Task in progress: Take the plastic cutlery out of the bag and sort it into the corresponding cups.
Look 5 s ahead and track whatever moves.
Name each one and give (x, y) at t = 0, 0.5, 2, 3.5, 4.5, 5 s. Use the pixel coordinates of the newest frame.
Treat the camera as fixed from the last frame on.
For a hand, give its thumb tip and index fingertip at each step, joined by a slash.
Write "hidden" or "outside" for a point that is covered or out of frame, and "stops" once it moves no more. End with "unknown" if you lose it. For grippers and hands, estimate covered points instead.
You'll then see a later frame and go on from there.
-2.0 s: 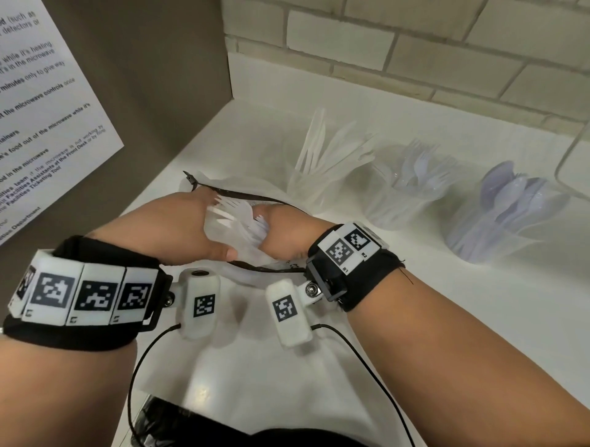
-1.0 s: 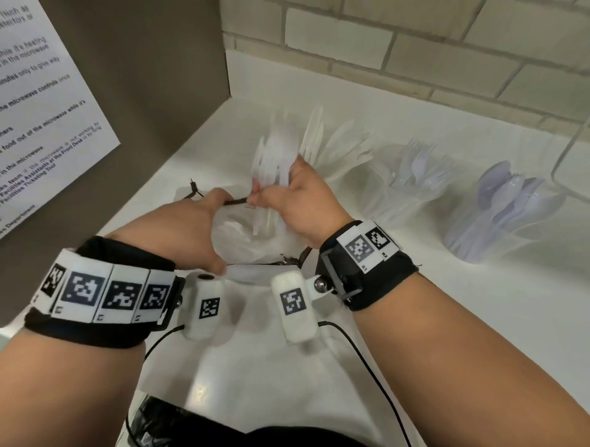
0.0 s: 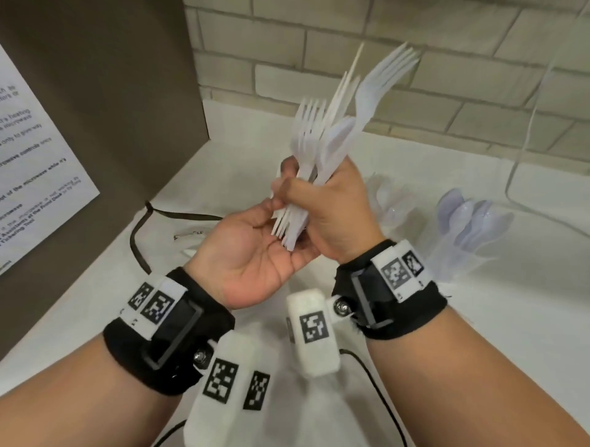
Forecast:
bunch of plastic cutlery, mostly forks: (318, 157) (283, 199) (265, 191) (261, 207) (244, 203) (228, 209)
bunch of white plastic knives: hidden (266, 180) (245, 180) (288, 232) (304, 229) (307, 135)
left hand: (281, 198)/(317, 190) (316, 225)/(316, 200) (301, 197)/(294, 221) (278, 195)/(294, 180) (264, 216)/(269, 208) (244, 212)/(250, 209)
right hand: (276, 186)/(287, 160) (254, 251)/(244, 240) (239, 279)/(245, 272) (285, 179)/(273, 185) (304, 190)/(296, 193) (321, 104)/(319, 102)

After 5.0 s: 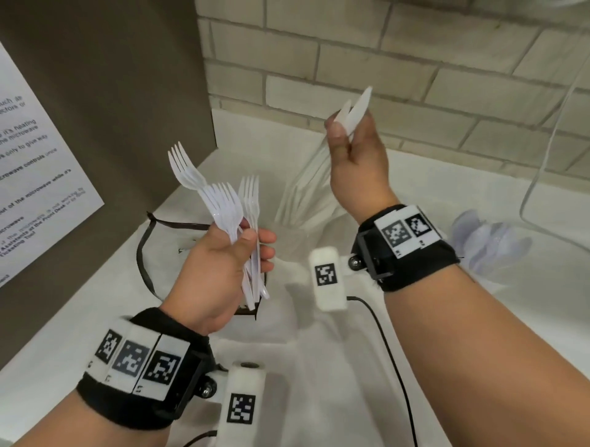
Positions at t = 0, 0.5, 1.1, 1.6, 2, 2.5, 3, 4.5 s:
clear mesh bag with dark zipper: (175, 256) (175, 256) (175, 256) (175, 256) (175, 256) (175, 256) (175, 256) (202, 287)
bunch of plastic cutlery, mostly forks: (235, 226) (245, 225) (298, 249) (300, 255) (325, 255) (467, 166) (383, 241) (383, 241)
bunch of white plastic knives: (323, 157) (291, 200) stops
left hand: (252, 230)/(259, 229) (259, 232)/(273, 224) (310, 262)/(316, 266) (314, 241)/(319, 252) (334, 271)/(340, 275) (356, 286)/(351, 273) (247, 327)/(240, 264) (180, 335)/(194, 328)
right hand: (336, 121)/(333, 119) (302, 174)/(288, 156) (293, 178)/(281, 162) (322, 191)/(318, 183) (305, 243)/(307, 200) (477, 136)/(495, 89) (393, 188)/(384, 184) (226, 302)/(232, 289)

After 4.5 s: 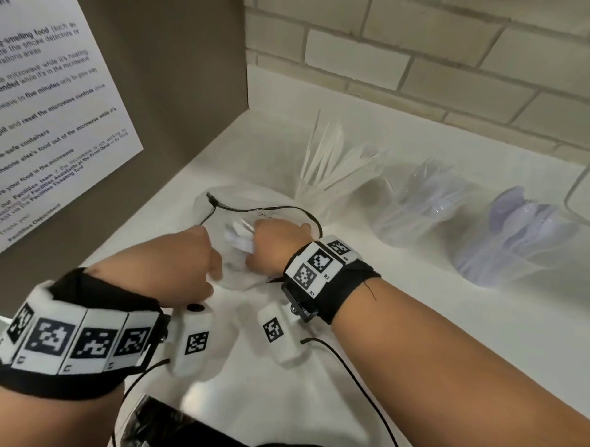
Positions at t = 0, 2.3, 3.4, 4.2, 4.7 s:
clear mesh bag with dark zipper: (244, 226) (249, 213) (203, 205) (196, 195) (196, 195)
bunch of plastic cutlery with spoons: (242, 237) (246, 253) (346, 164) (377, 142) (330, 175)
left hand: (211, 279)/(222, 276) (214, 234)/(206, 227) (163, 197)/(149, 206) (304, 192)/(351, 220) (359, 204)/(349, 195)
right hand: (254, 255)/(259, 245) (245, 282)/(238, 264) (320, 151)/(330, 141) (319, 153)/(361, 115) (299, 214)/(299, 220)

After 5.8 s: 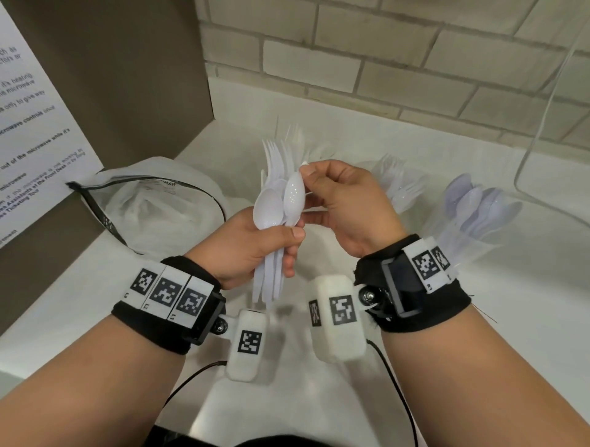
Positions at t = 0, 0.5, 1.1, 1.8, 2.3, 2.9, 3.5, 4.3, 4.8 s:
bunch of plastic cutlery with spoons: (277, 217) (277, 214) (275, 215) (261, 215) (255, 192) (277, 199) (272, 197) (265, 193) (266, 186)
bunch of white plastic knives: (303, 170) (309, 173) (303, 180) (295, 192) (338, 181) (346, 157) (305, 175) (305, 182) (305, 170)
left hand: (302, 233)/(304, 231) (301, 230)/(303, 222) (299, 236)/(303, 230) (289, 221)/(298, 207) (273, 201)/(266, 206) (282, 217)/(266, 206) (280, 222)/(260, 201) (278, 219)/(256, 194) (279, 219)/(257, 200)
right hand: (303, 168)/(301, 178) (315, 166)/(309, 174) (313, 165)/(310, 169) (311, 159)/(305, 163) (321, 117)/(322, 127) (297, 146)/(321, 129) (263, 175)/(283, 192) (267, 170)/(284, 154) (304, 131)/(276, 147)

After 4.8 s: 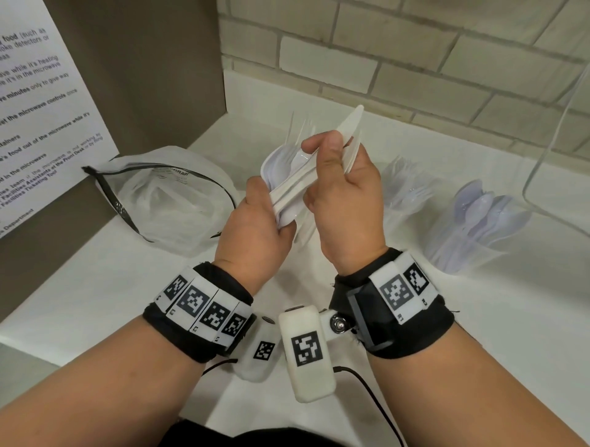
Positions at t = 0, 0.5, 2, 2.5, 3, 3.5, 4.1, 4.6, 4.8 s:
bunch of plastic cutlery with spoons: (279, 180) (279, 180) (261, 192) (302, 210) (319, 201) (315, 210) (307, 205) (315, 206) (307, 201)
bunch of white plastic knives: (323, 166) (324, 168) (322, 149) stops
bunch of white plastic forks: hidden hidden hidden hidden hidden hidden hidden (362, 186) (405, 157)
left hand: (290, 214)/(270, 193) (291, 215)/(271, 194) (283, 195)/(274, 196) (328, 218)/(324, 226) (335, 224)/(325, 219) (324, 224)/(306, 220) (331, 224)/(333, 214) (336, 230)/(313, 228) (319, 216)/(298, 221)
right hand: (325, 126)/(297, 141) (334, 130)/(306, 147) (321, 113)/(312, 102) (346, 151)/(335, 153) (324, 204)/(337, 189) (356, 176)/(359, 181) (318, 206)/(321, 200) (411, 130)/(403, 141) (397, 111)/(424, 100)

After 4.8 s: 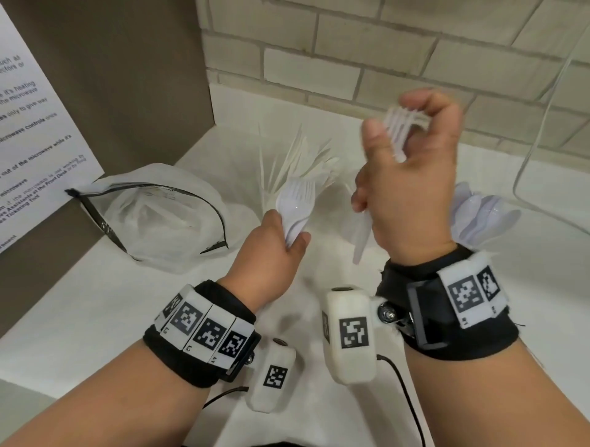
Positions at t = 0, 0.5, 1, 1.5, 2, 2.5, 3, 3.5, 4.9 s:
bunch of plastic cutlery with spoons: (294, 212) (298, 216) (300, 217) (299, 214) (309, 221) (313, 226) (313, 223) (314, 219) (294, 225)
bunch of white plastic forks: (385, 166) (378, 170) (342, 187) (394, 150) (350, 179) (359, 174) (378, 167) (407, 151) (381, 160)
left hand: (307, 227)/(286, 232) (311, 233)/(290, 234) (318, 229)/(297, 226) (310, 231)/(288, 233) (324, 234)/(304, 233) (328, 240)/(311, 242) (323, 240)/(303, 247) (321, 236)/(300, 248) (303, 220)/(319, 230)
right hand: (374, 121)/(399, 109) (377, 135)/(369, 147) (306, 180)/(317, 181) (388, 116)/(401, 104) (312, 180)/(315, 177) (319, 179)/(324, 179) (344, 155)/(344, 168) (403, 108)/(406, 116) (369, 143)/(363, 135)

